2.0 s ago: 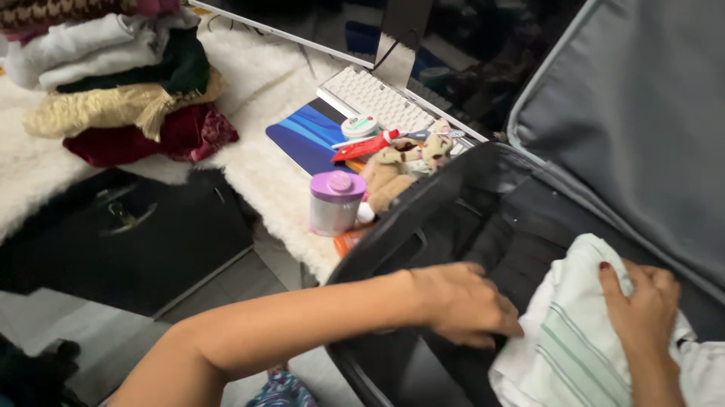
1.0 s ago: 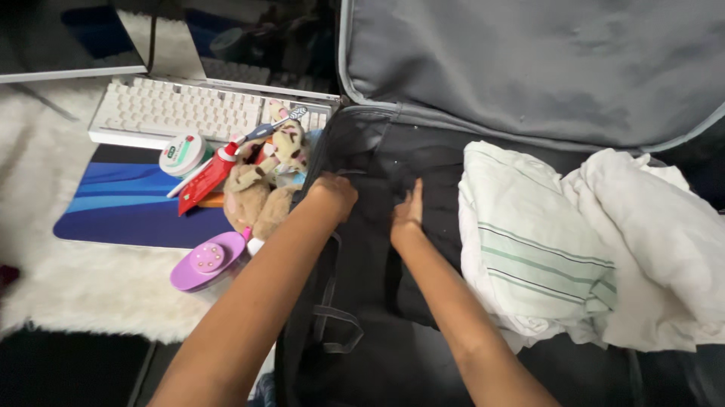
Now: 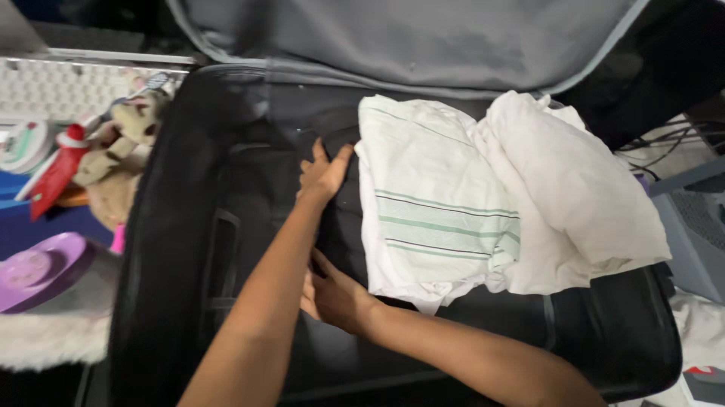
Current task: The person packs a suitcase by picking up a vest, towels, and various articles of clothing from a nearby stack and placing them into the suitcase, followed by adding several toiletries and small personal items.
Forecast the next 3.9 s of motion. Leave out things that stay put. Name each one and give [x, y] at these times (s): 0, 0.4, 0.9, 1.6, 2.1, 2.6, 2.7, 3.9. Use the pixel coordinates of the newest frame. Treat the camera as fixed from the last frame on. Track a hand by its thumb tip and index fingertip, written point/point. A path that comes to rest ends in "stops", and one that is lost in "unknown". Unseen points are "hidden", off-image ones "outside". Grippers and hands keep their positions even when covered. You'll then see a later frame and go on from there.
powder bottle with purple cap: [54, 278] [54, 278] [54, 278] [64, 278] outside outside outside outside
round white and green cream jar: [23, 147] [23, 147] [23, 147] [23, 147] [23, 147] [23, 147] [23, 147] outside
left hand: [351, 149]/[314, 142] [342, 154]/[312, 141] [296, 188]/[299, 168] [50, 322]/outside outside outside outside outside
right hand: [329, 313]/[307, 289] [340, 326]/[299, 310] [314, 283]/[328, 275] [89, 162]/[71, 140] [108, 163]/[89, 140] [96, 166]/[94, 146] [62, 151]/[70, 137] outside

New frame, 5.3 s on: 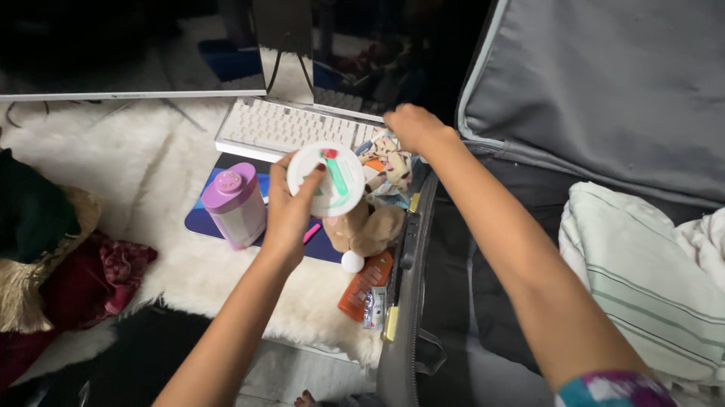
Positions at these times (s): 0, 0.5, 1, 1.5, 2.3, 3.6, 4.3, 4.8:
round white and green cream jar: [325, 179] [382, 173] [383, 207] [383, 202] [370, 213] [407, 227] [484, 294] [471, 305]
light blue Lux soap box: hidden hidden hidden [394, 139] [388, 172] [476, 217] [532, 240] [445, 227]
left hand: [319, 171]/[303, 151] [373, 156]/[386, 162] [377, 190]/[389, 191] [378, 182]/[388, 185] [369, 161]/[380, 170] [415, 162]/[424, 193] [501, 283]/[503, 269] [488, 304]/[491, 288]
right hand: [399, 147]/[389, 132] [409, 170]/[412, 154] [394, 173]/[410, 153] [392, 161]/[406, 125] [392, 196]/[382, 166] [498, 176]/[474, 164] [543, 210]/[524, 210] [461, 216]/[452, 215]

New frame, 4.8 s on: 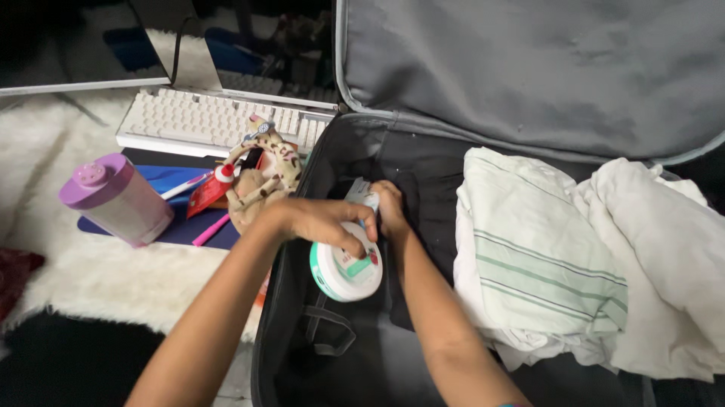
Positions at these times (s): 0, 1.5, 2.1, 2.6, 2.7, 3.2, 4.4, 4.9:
round white and green cream jar: [346, 263] [360, 246] [363, 182] [364, 181] [363, 181] [360, 193] [363, 178] [369, 193]
light blue Lux soap box: [362, 197] [361, 189] [354, 212] [345, 213] [344, 214] [348, 218] [347, 210] [354, 220]
left hand: [361, 261]/[373, 247] [368, 233]/[373, 217] [352, 177]/[352, 155] [352, 174]/[351, 152] [352, 175]/[351, 153] [351, 187]/[352, 160] [366, 169]/[369, 144] [354, 187]/[358, 170]
right hand: [377, 184]/[370, 185] [363, 202]/[372, 185] [362, 220]/[369, 196] [354, 225]/[366, 201] [356, 225]/[366, 201] [357, 229]/[373, 193] [364, 227]/[376, 195] [371, 212]/[381, 188]

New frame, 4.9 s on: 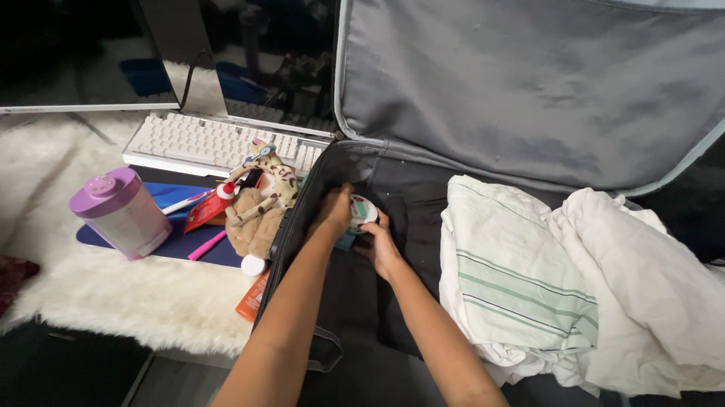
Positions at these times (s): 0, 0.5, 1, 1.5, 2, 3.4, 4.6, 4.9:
round white and green cream jar: [360, 213] [377, 216] [374, 221] [373, 218] [374, 225] hidden [357, 238] [383, 254]
light blue Lux soap box: [346, 237] [345, 214] [343, 215] [344, 214] [343, 214] [317, 231] [339, 260] [343, 265]
left hand: [346, 207]/[351, 191] [356, 228]/[347, 208] [345, 225]/[342, 208] [346, 222]/[345, 206] [339, 224]/[341, 202] [287, 197]/[302, 182] [348, 231]/[351, 208] [343, 271]/[358, 245]
right hand: [361, 230]/[371, 208] [381, 220]/[394, 203] [380, 230]/[385, 216] [374, 240]/[378, 235] [366, 247]/[367, 244] [319, 208]/[317, 212] [352, 266]/[360, 218] [379, 282]/[374, 227]

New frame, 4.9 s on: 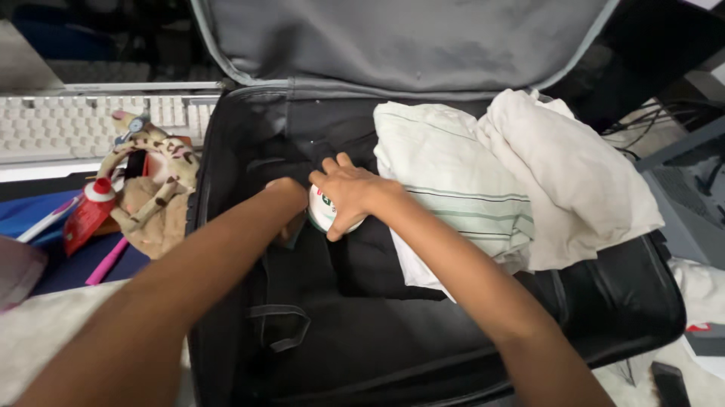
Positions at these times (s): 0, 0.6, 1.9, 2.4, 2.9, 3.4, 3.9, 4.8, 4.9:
round white and green cream jar: [332, 208] [347, 207] [600, 303] [581, 308] [610, 298] stops
light blue Lux soap box: [292, 230] [348, 370] [549, 313] [544, 307] [548, 301] stops
left hand: [295, 235]/[302, 203] [318, 377]/[376, 345] [525, 305]/[545, 290] [525, 295]/[538, 277] [524, 332]/[548, 302] [404, 264]/[400, 257] [297, 248]/[297, 242] unknown
right hand: [336, 237]/[314, 181] [358, 238]/[333, 177] [610, 328]/[586, 272] [598, 335]/[564, 280] [595, 274]/[592, 268] [310, 150]/[335, 157] [196, 176]/[194, 170] outside outside

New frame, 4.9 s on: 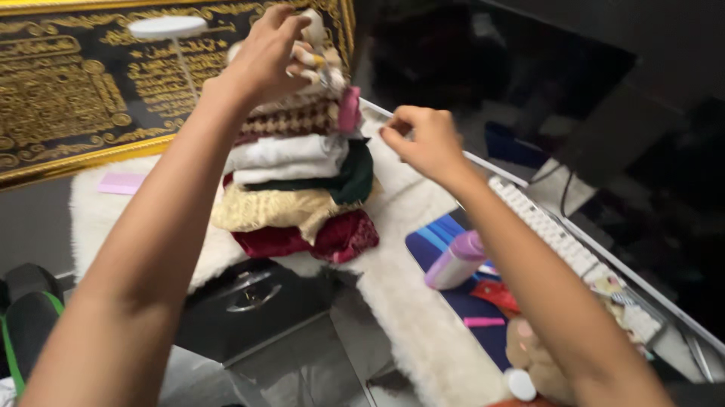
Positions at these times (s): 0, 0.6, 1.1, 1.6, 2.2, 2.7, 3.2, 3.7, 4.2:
cream garment with black and peach pattern: [289, 54] [276, 6] [543, 134] [708, 269] outside outside outside outside outside
left hand: [309, 87]/[320, 30] [253, 19]/outside [469, 168]/[494, 158] outside outside outside outside outside outside
right hand: [384, 132]/[388, 133] [379, 173]/[378, 173] [569, 99]/[501, 88] outside/[689, 216] outside outside outside unknown

